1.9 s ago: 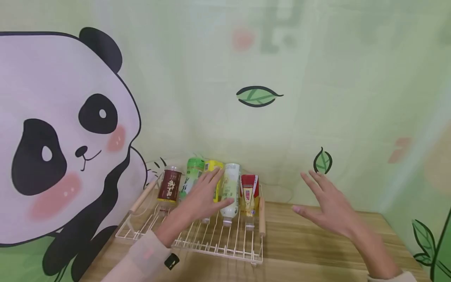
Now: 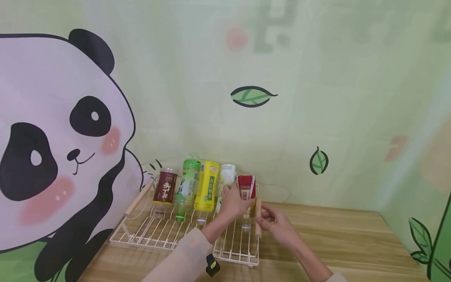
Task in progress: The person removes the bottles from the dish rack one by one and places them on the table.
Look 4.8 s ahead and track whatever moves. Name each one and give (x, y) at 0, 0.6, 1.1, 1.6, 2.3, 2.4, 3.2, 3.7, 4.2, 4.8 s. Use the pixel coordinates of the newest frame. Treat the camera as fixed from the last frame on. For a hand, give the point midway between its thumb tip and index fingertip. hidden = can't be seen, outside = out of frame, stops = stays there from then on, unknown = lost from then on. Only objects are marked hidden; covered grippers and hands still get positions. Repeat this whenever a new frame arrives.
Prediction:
red and gold label bottle: (247, 195) (246, 196) (245, 197) (245, 197) (259, 195) (263, 199) (268, 204) (273, 204) (340, 201) (384, 219)
left hand: (241, 187) (240, 185) (238, 186) (240, 186) (257, 190) (261, 193) (258, 199) (259, 196) (229, 180) (225, 185)
right hand: (252, 206) (253, 206) (253, 206) (254, 207) (271, 187) (268, 190) (273, 200) (275, 199) (329, 195) (371, 212)

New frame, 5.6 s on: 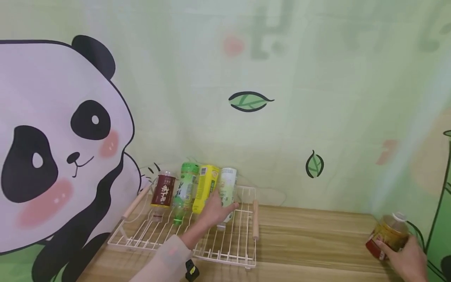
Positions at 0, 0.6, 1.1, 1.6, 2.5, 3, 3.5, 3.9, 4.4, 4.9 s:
red and gold label bottle: (388, 237) (392, 236) (392, 234) (392, 231) (396, 232) stops
white and pale green bottle: (227, 192) (227, 192) (226, 192) (227, 191) (258, 196) (258, 210) (262, 214) (266, 213) (297, 193) (338, 194)
left hand: (225, 190) (226, 192) (222, 195) (222, 195) (239, 198) (245, 205) (250, 209) (252, 208) (227, 182) (206, 185)

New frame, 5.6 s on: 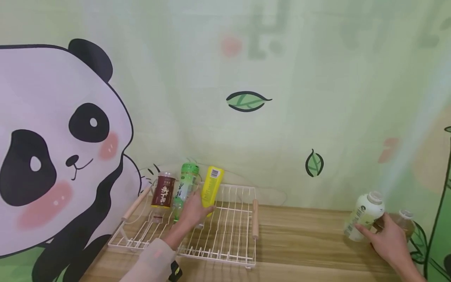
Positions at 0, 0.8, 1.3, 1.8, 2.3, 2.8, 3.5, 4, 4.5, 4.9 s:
yellow bottle: (211, 191) (210, 190) (210, 189) (209, 189) (213, 186) (240, 190) (251, 217) (253, 216) (254, 214) (268, 208)
left hand: (207, 193) (208, 198) (208, 199) (208, 200) (211, 194) (227, 194) (237, 209) (240, 209) (245, 208) (230, 197)
right hand: (349, 210) (351, 219) (352, 219) (352, 234) (354, 222) (306, 203) (252, 209) (251, 212) (257, 207) (274, 204)

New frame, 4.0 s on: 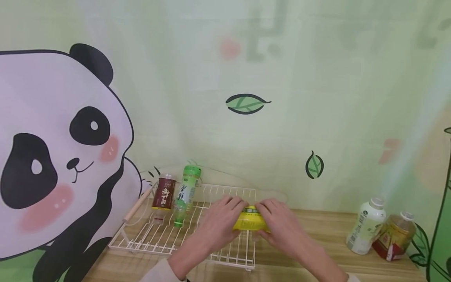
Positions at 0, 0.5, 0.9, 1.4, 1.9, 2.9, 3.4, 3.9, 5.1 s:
yellow bottle: (249, 219) (252, 216) (268, 210) (311, 206) (332, 215) (340, 224) stops
green bottle with green cap: (186, 194) (186, 194) (186, 194) (186, 194) (186, 191) (188, 191) (190, 191) (193, 189) (257, 210)
left hand: (240, 211) (245, 210) (230, 199) (195, 190) (187, 193) (186, 194) (188, 197) (192, 195) (240, 209)
right hand: (251, 214) (257, 209) (274, 206) (304, 206) (317, 213) (328, 221) (328, 223) (331, 226) (279, 204)

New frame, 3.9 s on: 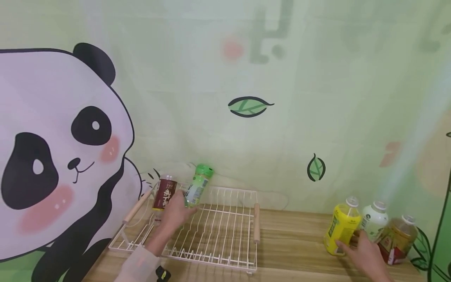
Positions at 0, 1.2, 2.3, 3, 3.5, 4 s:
green bottle with green cap: (196, 190) (262, 213) (257, 225) (254, 221) (280, 213) (306, 214)
left hand: (193, 196) (242, 211) (252, 218) (242, 207) (190, 179) (170, 190)
right hand: (332, 229) (282, 207) (260, 219) (265, 218) (282, 210) (297, 210)

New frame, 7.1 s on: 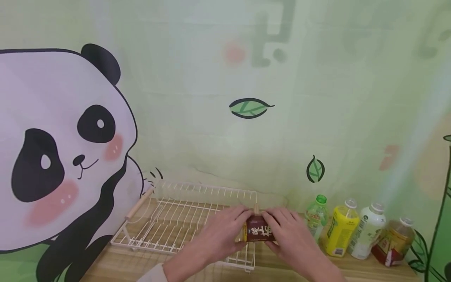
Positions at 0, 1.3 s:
dark brown label bottle: (257, 228) (281, 222)
left hand: (246, 220) (225, 251)
right hand: (257, 221) (275, 217)

